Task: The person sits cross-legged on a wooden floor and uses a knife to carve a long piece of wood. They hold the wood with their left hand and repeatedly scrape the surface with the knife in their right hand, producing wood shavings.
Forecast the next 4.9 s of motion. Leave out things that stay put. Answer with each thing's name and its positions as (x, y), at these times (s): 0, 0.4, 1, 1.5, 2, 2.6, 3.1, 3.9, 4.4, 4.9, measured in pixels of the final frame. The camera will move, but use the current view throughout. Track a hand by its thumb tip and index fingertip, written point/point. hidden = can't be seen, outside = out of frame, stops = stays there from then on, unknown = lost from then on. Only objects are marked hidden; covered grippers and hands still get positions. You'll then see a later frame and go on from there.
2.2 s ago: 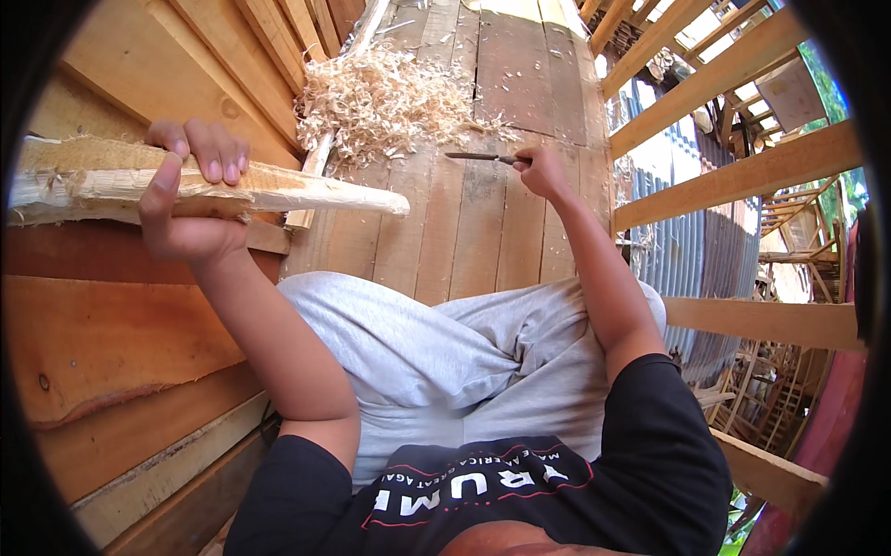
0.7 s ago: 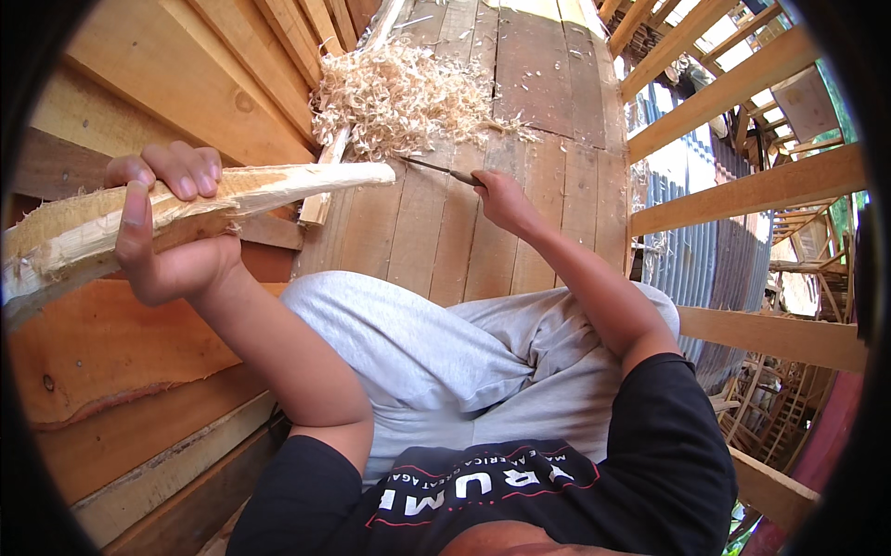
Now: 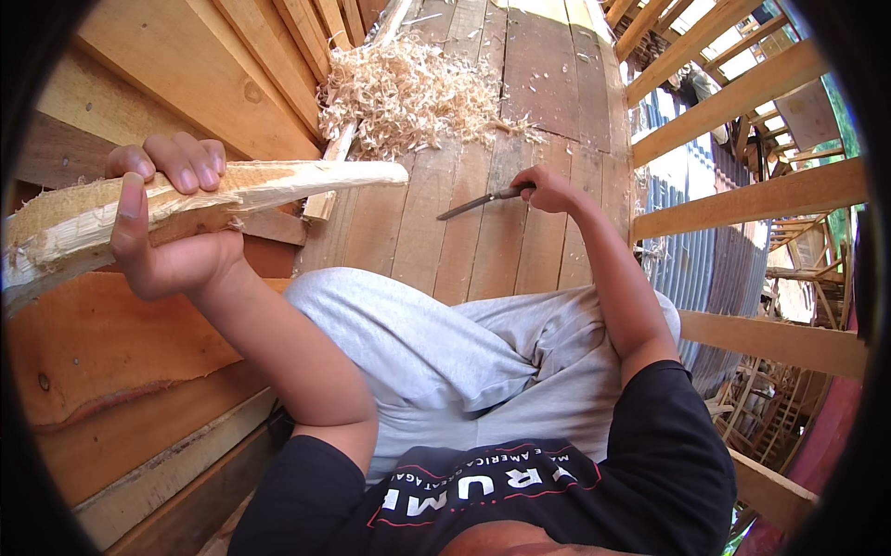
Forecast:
long carved wooden stick: (188, 203) (189, 199) (188, 199) (195, 200) (191, 153) (207, 118) (247, 114) (272, 109) (272, 113) (249, 106)
carving knife: (490, 197) (501, 194) (509, 173) (504, 187) (516, 173) (486, 150) (436, 172) (427, 168) (453, 187) (436, 183)
left hand: (128, 197)/(146, 167) (131, 196)/(150, 163) (133, 195)/(151, 162) (142, 188)/(161, 155) (254, 124)/(242, 115) (317, 115)/(296, 106) (330, 124)/(317, 100) (272, 136)/(298, 58) (243, 118)/(296, 75) (257, 113)/(302, 75)
right hand: (524, 191)/(513, 183) (528, 187)/(525, 178) (540, 184)/(525, 172) (541, 196)/(521, 189) (532, 179)/(526, 185) (506, 181)/(510, 168) (455, 196)/(455, 198) (441, 189)/(445, 207) (464, 203)/(466, 218) (444, 206)/(450, 217)

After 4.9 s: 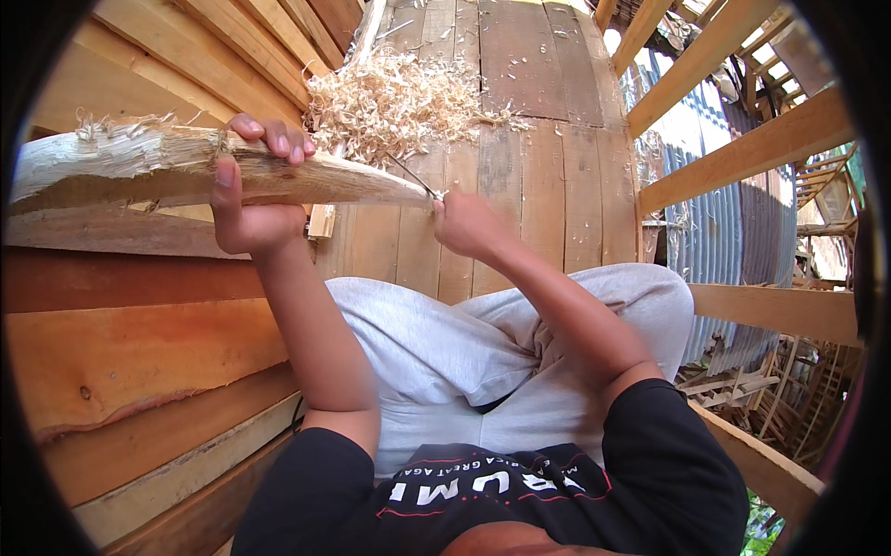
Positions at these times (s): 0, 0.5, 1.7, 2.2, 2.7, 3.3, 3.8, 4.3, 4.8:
long carved wooden stick: (209, 167) (215, 174) (224, 171) (217, 188) (215, 181) (157, 204) (142, 236) (153, 249) (168, 188)
carving knife: (425, 186) (417, 181) (445, 191) (459, 210) (462, 198) (485, 200) (516, 198) (492, 200) (461, 131)
left hand: (214, 172)/(247, 129) (208, 184)/(241, 142) (209, 190)/(255, 136) (183, 218)/(256, 154) (209, 196)/(278, 145) (221, 205)/(255, 168) (207, 229)/(226, 183) (181, 248)/(221, 196) (266, 178)/(293, 141)
right hand: (435, 208)/(445, 217) (438, 210)/(449, 224) (462, 220)/(471, 224) (477, 238)/(479, 235) (479, 229)/(480, 228) (497, 223)/(500, 218) (538, 201)/(535, 187) (514, 201)/(511, 189) (473, 152)/(478, 175)

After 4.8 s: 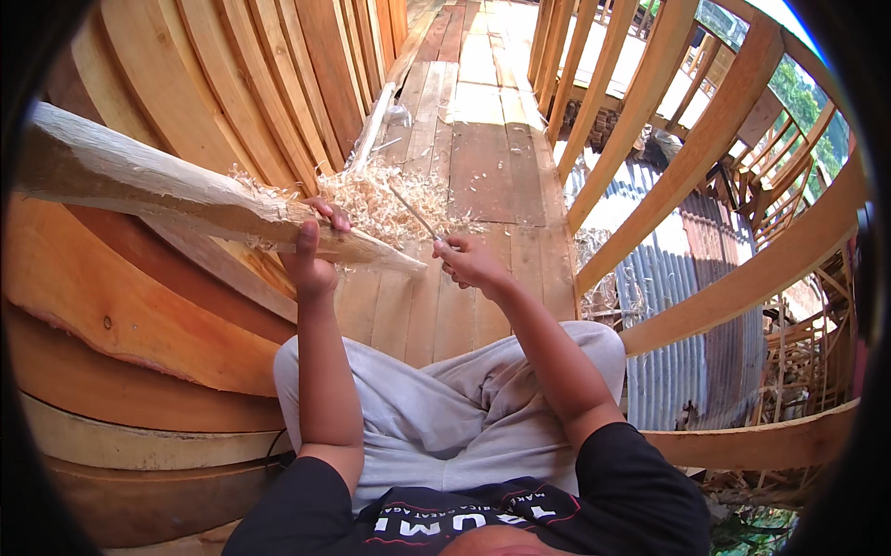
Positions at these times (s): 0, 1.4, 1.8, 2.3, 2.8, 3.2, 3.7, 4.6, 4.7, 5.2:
long carved wooden stick: (244, 211) (254, 211) (259, 173) (350, 87) (374, 77) (324, 92) (260, 180) (278, 206) stops
carving knife: (427, 228) (411, 252) (420, 256) (454, 241) (452, 247) (438, 255) (421, 266) (404, 247) (407, 254) (395, 244)
left hand: (310, 224)/(324, 210) (291, 209)/(308, 205) (328, 194)/(341, 196) (398, 150)/(398, 157) (403, 152)/(397, 154) (378, 151)/(379, 155) (313, 179)/(306, 179) (294, 189)/(296, 188) (294, 192)/(297, 189) (305, 193)/(303, 188)
right hand: (434, 243)/(439, 262) (419, 265)/(430, 282) (426, 263)/(435, 285) (460, 241)/(464, 252) (453, 244)/(456, 258) (478, 259)/(473, 275) (422, 270)/(424, 294) (416, 259)/(433, 281) (411, 257)/(431, 280) (407, 258)/(423, 280)

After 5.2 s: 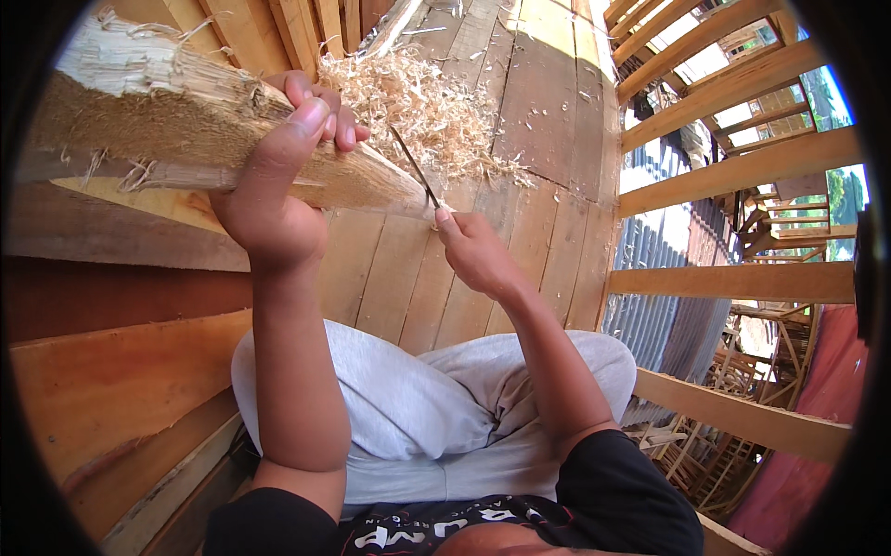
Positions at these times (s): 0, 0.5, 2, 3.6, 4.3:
long carved wooden stick: (230, 136) (215, 118) (208, 113) (135, 126) (137, 195)
carving knife: (425, 183) (425, 182) (441, 185) (444, 210) (474, 222)
left hand: (305, 110)/(300, 93) (310, 101)/(285, 82) (381, 148)/(374, 124) (416, 242)/(410, 207) (432, 249)/(424, 230)
right hand: (438, 210)/(454, 245) (441, 208)/(450, 242) (457, 202)/(446, 238) (447, 215)/(461, 252) (466, 209)/(477, 245)

